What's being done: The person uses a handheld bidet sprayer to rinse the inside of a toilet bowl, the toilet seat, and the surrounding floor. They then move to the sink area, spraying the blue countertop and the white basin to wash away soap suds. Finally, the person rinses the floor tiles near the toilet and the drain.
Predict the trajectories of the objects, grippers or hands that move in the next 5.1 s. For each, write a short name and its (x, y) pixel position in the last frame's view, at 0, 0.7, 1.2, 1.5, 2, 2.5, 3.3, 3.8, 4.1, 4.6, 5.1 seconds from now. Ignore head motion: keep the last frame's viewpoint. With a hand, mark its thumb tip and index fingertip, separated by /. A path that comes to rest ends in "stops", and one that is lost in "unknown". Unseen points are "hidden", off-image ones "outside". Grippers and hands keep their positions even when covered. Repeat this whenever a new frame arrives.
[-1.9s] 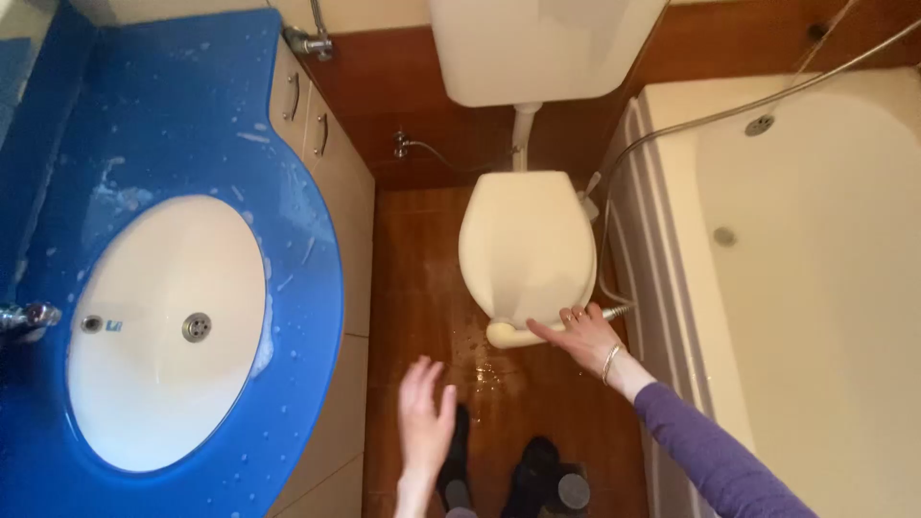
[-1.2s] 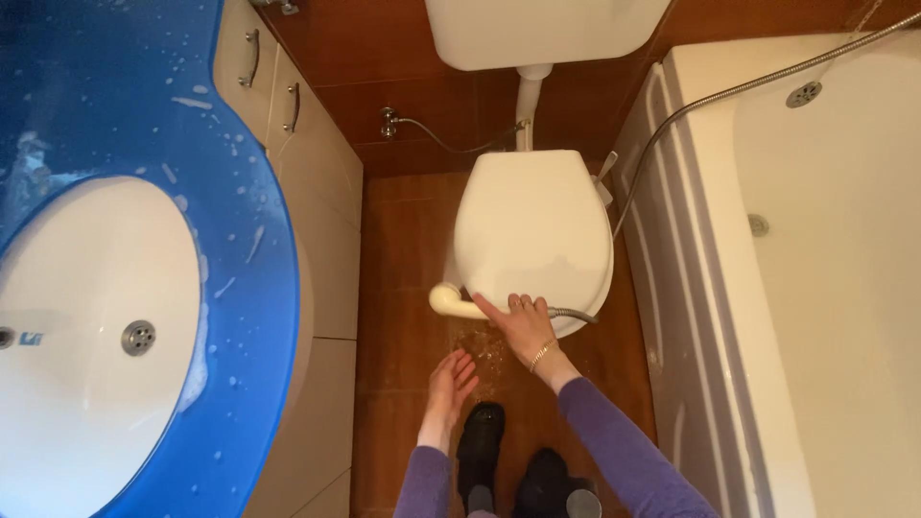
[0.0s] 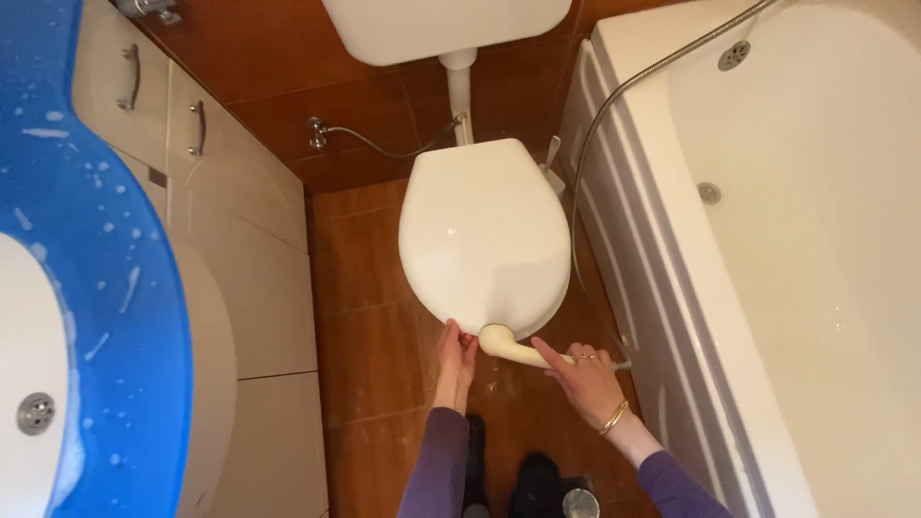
cream handheld shower sprayer: (518, 351) (541, 238) (561, 124) (494, 86) (530, 96) (549, 141) (413, 208) (479, 252) (529, 282) (498, 355) (412, 285)
white toilet lid: (484, 235) (504, 185) (496, 101) (507, 61) (462, 18) stops
white toilet seat: hidden (496, 266) (496, 266) (496, 266) (496, 266) (496, 266) (496, 266) (496, 266) (496, 266) (476, 240) (488, 239)
left hand: (450, 320)/(459, 318) (451, 228)/(439, 221) (423, 92)/(403, 85) (408, 4)/(401, 34) (425, 92)/(447, 114) (428, 318)/(438, 310) (424, 381)/(435, 374) (454, 361)/(455, 357) (458, 347)/(461, 344) (436, 353)/(460, 335) (431, 355)/(473, 329)
right hand: (548, 370)/(536, 342) (568, 277)/(567, 237) (584, 173)/(591, 120) (524, 130)/(520, 81) (556, 143)/(559, 88) (584, 178)/(581, 136) (449, 221)/(428, 194) (508, 270)/(496, 243) (558, 305)/(544, 277) (527, 374)/(514, 347) (446, 307)/(429, 276)

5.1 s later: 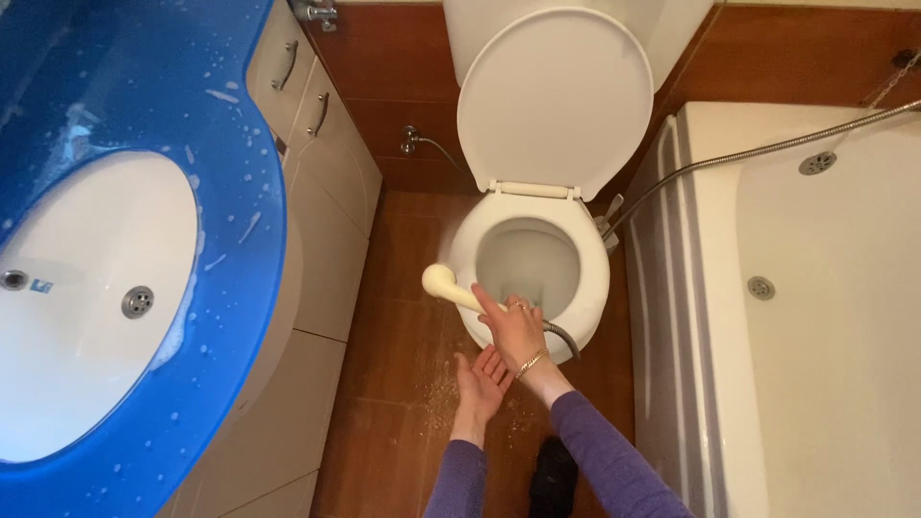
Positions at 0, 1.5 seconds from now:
cream handheld shower sprayer: (458, 294) (599, 193)
white toilet seat: (528, 273) (545, 138)
left hand: (453, 355)/(493, 343) (509, 107)/(492, 96)
right hand: (480, 319)/(473, 290) (618, 228)/(622, 190)

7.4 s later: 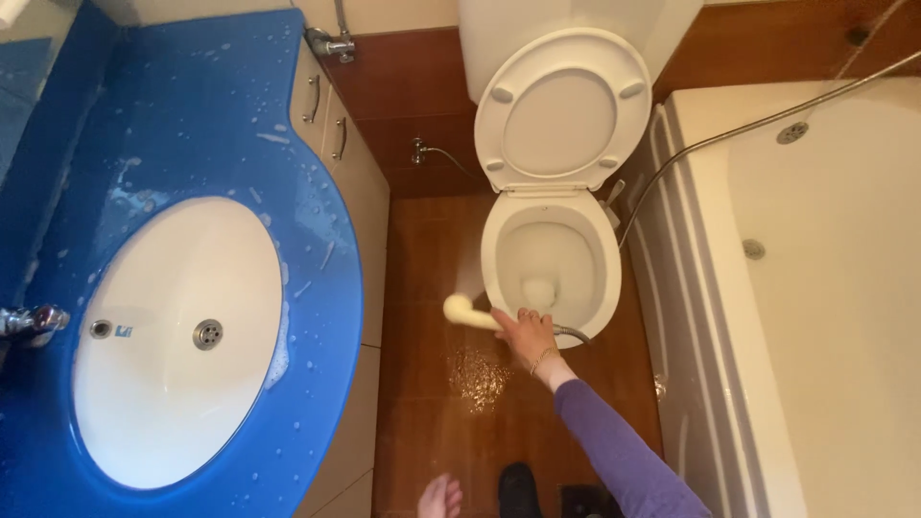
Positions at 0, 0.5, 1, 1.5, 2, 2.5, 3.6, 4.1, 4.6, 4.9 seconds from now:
cream handheld shower sprayer: (476, 317) (547, 374) (601, 284) (619, 277) (615, 270) (613, 269) (573, 334) (486, 356) (466, 310) (471, 295)
left hand: (441, 475)/(447, 473) (467, 362)/(475, 357) (539, 245)/(530, 234) (651, 26)/outside outside outside (594, 339)/(596, 340) (476, 344)/(483, 349) (458, 296)/(461, 302) (464, 281)/(464, 289)
right hand: (495, 333)/(494, 309) (569, 384)/(560, 364) (622, 306)/(618, 283) (643, 298)/(637, 277) (637, 292)/(632, 273) (633, 290)/(630, 273) (594, 362)/(601, 358) (552, 400)/(557, 378) (575, 356)/(574, 344) (639, 245)/(639, 235)

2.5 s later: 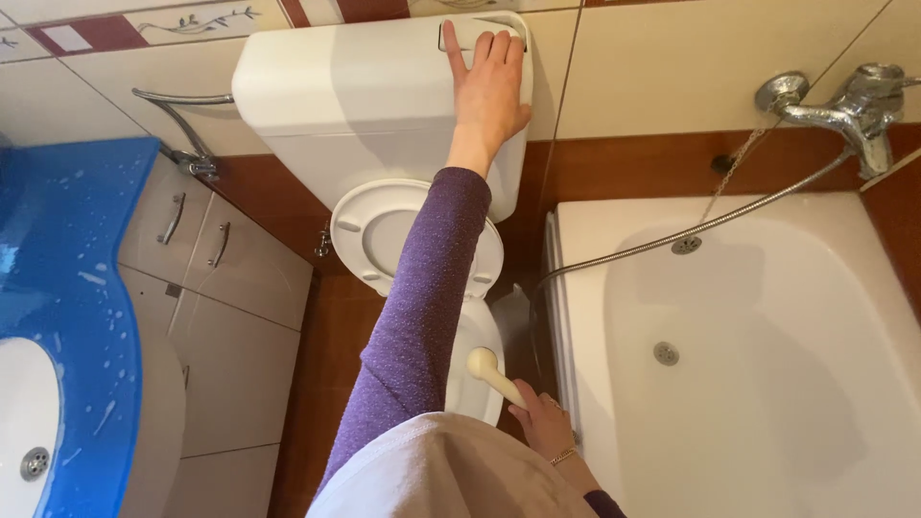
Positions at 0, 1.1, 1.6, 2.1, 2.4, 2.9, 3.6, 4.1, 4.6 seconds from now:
cream handheld shower sprayer: (498, 380) (444, 453) (348, 473) (330, 422) (331, 409) (328, 411) (306, 455) (338, 482) (426, 388)
white toilet lid: (389, 239) (389, 239) (389, 239) (389, 239) (389, 239) (430, 241) (425, 317) (448, 351) (444, 352)
white toilet seat: (410, 243) (410, 243) (410, 243) (410, 243) (410, 243) (429, 238) (420, 344) hidden hidden
left hand: (518, 105)/(515, 47) (453, 468)/(463, 464) (336, 461)/(349, 464) (318, 409)/(330, 411) (320, 397)/(328, 401) (316, 400)/(328, 399) (292, 444)/(306, 442) (325, 472)/(335, 475) (424, 389)/(417, 381)
right hand: (514, 407)/(516, 384) (467, 484)/(478, 479) outside/(428, 498) (443, 479)/(449, 461) (505, 367)/(512, 353) (506, 207)/(508, 201) (492, 332)/(500, 330) (482, 424)/(500, 408) (463, 424)/(457, 409)

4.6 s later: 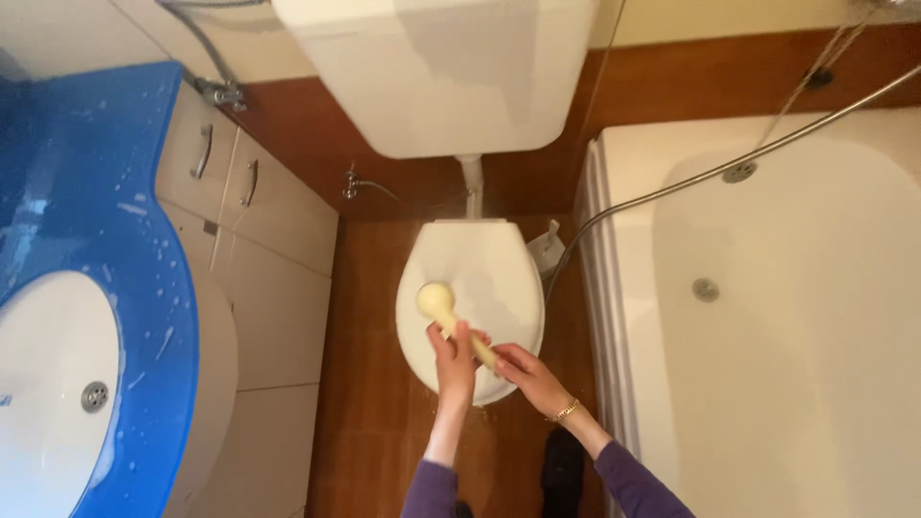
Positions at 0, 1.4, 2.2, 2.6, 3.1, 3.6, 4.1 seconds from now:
cream handheld shower sprayer: (458, 327) (612, 181) (587, 178) (577, 171) (559, 177) (577, 170) (581, 175)
white toilet brush with holder: (547, 248) (547, 248) (534, 262) (538, 291) (541, 290) (535, 292) (519, 280)
left hand: (458, 326)/(449, 321) (525, 294)/(522, 294) (545, 263)/(543, 265) (556, 352)/(558, 351) (554, 352)/(554, 344) (539, 343)/(539, 343) (519, 321)/(529, 323)
right hand: (496, 361)/(488, 348) (613, 214)/(609, 209) (592, 210)/(588, 207) (578, 203)/(575, 199) (564, 205)/(561, 199) (578, 202)/(575, 195) (583, 208)/(584, 200)

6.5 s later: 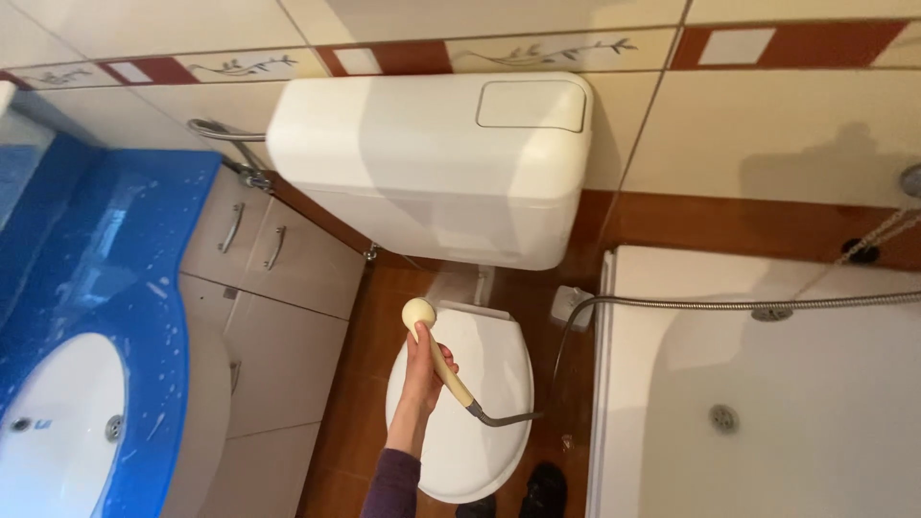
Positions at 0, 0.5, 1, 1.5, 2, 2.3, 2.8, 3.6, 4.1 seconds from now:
cream handheld shower sprayer: (436, 354) (397, 338) (431, 311) (385, 344) (407, 357) (437, 364) (447, 357) (454, 356) (441, 369)
left hand: (417, 322)/(424, 322) (372, 304)/(384, 312) (414, 281)/(420, 289) (370, 306)/(378, 309) (391, 314)/(407, 320) (426, 323)/(440, 329) (436, 318)/(450, 319) (442, 318)/(451, 331) (423, 323)/(439, 331)

